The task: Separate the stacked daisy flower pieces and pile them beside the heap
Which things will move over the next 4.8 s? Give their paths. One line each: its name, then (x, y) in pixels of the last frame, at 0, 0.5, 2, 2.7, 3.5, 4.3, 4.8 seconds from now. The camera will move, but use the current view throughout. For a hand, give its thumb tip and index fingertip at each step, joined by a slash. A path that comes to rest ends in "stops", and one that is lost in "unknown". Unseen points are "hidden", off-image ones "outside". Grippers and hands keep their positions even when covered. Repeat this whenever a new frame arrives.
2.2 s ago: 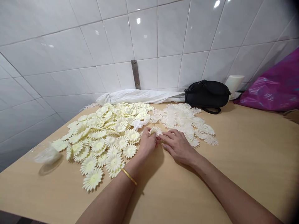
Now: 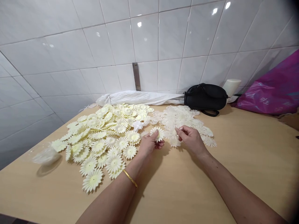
stack of cream daisy pieces: (157, 134) (167, 139) (165, 138) (169, 134) (158, 137) (157, 135) (162, 138)
left hand: (160, 129)/(160, 137) (170, 138)/(167, 141) (165, 132)/(159, 139) (167, 133)/(166, 136) (164, 134)/(161, 136) (165, 136)/(161, 135) (170, 141)/(165, 140)
right hand: (175, 129)/(179, 138) (171, 132)/(167, 136) (169, 134)/(173, 135) (172, 133)/(172, 139) (174, 128)/(179, 138) (176, 127)/(184, 139) (167, 135)/(172, 143)

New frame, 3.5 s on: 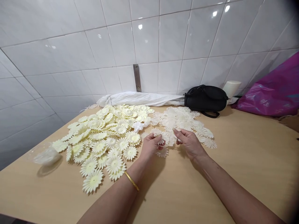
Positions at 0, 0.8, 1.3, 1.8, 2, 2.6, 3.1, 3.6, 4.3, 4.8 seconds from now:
stack of cream daisy pieces: (159, 138) (157, 136) (162, 139) (167, 139) (162, 140) (165, 143) (157, 135) (155, 135) hidden hidden
pile of white daisy pieces: (182, 123) (182, 123) (182, 123) (182, 123) (182, 123) (182, 123) (182, 123) (182, 123) (188, 121) (190, 120)
left hand: (164, 135)/(161, 137) (165, 137)/(162, 136) (170, 142)/(165, 141) (166, 136)/(162, 141) (166, 136)/(161, 141) (169, 139)/(164, 138) (160, 131)/(155, 135) (156, 132)/(153, 134) (193, 140)/(183, 126) (189, 151)/(179, 129)
right hand: (174, 129)/(179, 140) (177, 128)/(184, 140) (168, 136)/(173, 144) (172, 134)/(176, 141) (178, 131)/(176, 128) (167, 140)/(166, 143) (180, 126)/(183, 135) (161, 151)/(159, 142) (197, 128)/(205, 123) (196, 124)/(200, 119)

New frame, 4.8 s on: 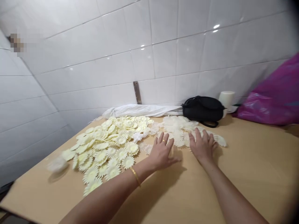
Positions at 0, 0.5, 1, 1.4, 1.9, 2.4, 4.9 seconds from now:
stack of yellow and white daisy pieces: (113, 172) (113, 172) (113, 172) (121, 177) (123, 185) (150, 155) (169, 142)
left hand: (181, 162)/(174, 139) (157, 157)/(156, 147) (117, 180)/(119, 173) (117, 194)/(125, 190) (124, 185)/(126, 175) (152, 149)/(150, 149) (71, 150)/(66, 153)
right hand: (190, 134)/(195, 129) (174, 140)/(177, 135) (175, 139)/(175, 138) (168, 144)/(168, 142) (165, 147)/(164, 149) (153, 155)/(153, 156) (170, 139)/(173, 146)

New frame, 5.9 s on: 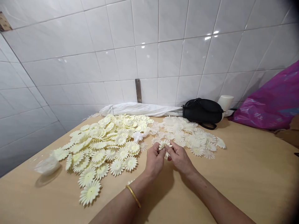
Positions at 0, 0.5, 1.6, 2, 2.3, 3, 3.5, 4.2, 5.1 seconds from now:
stack of yellow and white daisy pieces: (165, 147) (162, 154) (163, 153) (165, 156) (162, 155) (162, 155) (157, 150) (157, 148) (159, 147)
left hand: (167, 148)/(162, 153) (161, 141)/(163, 155) (162, 142)/(165, 149) (164, 144)/(168, 152) (164, 153)/(161, 146) (166, 155)/(163, 147) (157, 142)/(160, 147) (158, 145)/(161, 148) (156, 140)/(161, 141)
right hand: (164, 146)/(170, 153) (163, 147)/(165, 157) (166, 145)/(166, 151) (167, 145)/(168, 148) (174, 139)/(177, 143) (176, 140)/(174, 142) (169, 141)/(167, 147) (178, 145)/(179, 143) (163, 152)/(164, 154)

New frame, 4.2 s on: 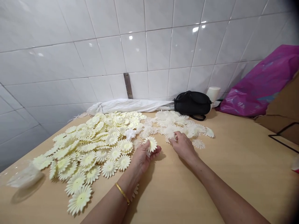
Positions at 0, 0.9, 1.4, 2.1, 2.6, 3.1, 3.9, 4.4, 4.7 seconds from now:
stack of yellow and white daisy pieces: (150, 144) (152, 143) (154, 148) (157, 149) (154, 149) (155, 148) (158, 148) (156, 147) (155, 149)
small yellow daisy piece: hidden hidden hidden hidden (171, 138) (174, 145) (175, 148) stops
left hand: (151, 141)/(154, 143) (149, 137)/(154, 137) (154, 142)/(154, 142) (162, 146)/(160, 149) (158, 144)/(157, 147) (158, 145)/(151, 147) (158, 148)/(155, 146) (159, 146)/(157, 145) (157, 142)/(156, 146)
right hand: (171, 139)/(172, 136) (156, 148)/(157, 149) (175, 136)/(174, 135) (158, 141)/(158, 147) (169, 132)/(173, 136) (171, 139)/(168, 137) (167, 133)/(171, 141) (165, 137)/(168, 142) (167, 134)/(171, 141)

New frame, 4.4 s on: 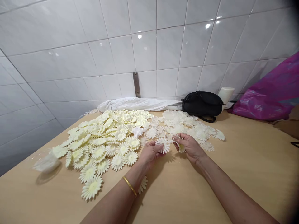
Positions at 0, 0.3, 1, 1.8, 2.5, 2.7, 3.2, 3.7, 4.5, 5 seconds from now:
small yellow daisy piece: (181, 148) (182, 149) (178, 144) (176, 150) (175, 150) (175, 152) (178, 149) (175, 153) (181, 147) (181, 144)
left hand: (167, 145)/(164, 144) (164, 140)/(163, 145) (167, 141)/(166, 148) (168, 144)/(166, 144) (164, 142)/(161, 145) (164, 143)/(160, 142) (160, 138)/(156, 142) (166, 142)/(161, 144) (164, 141)/(159, 144) (162, 138)/(160, 138)
right hand: (173, 136)/(176, 141) (175, 133)/(178, 140) (172, 137)/(171, 135) (167, 142)/(169, 146) (167, 141)/(169, 147) (166, 143)/(169, 148) (170, 136)/(175, 148) (166, 144)/(166, 149) (172, 135)/(173, 135) (174, 133)/(179, 142)

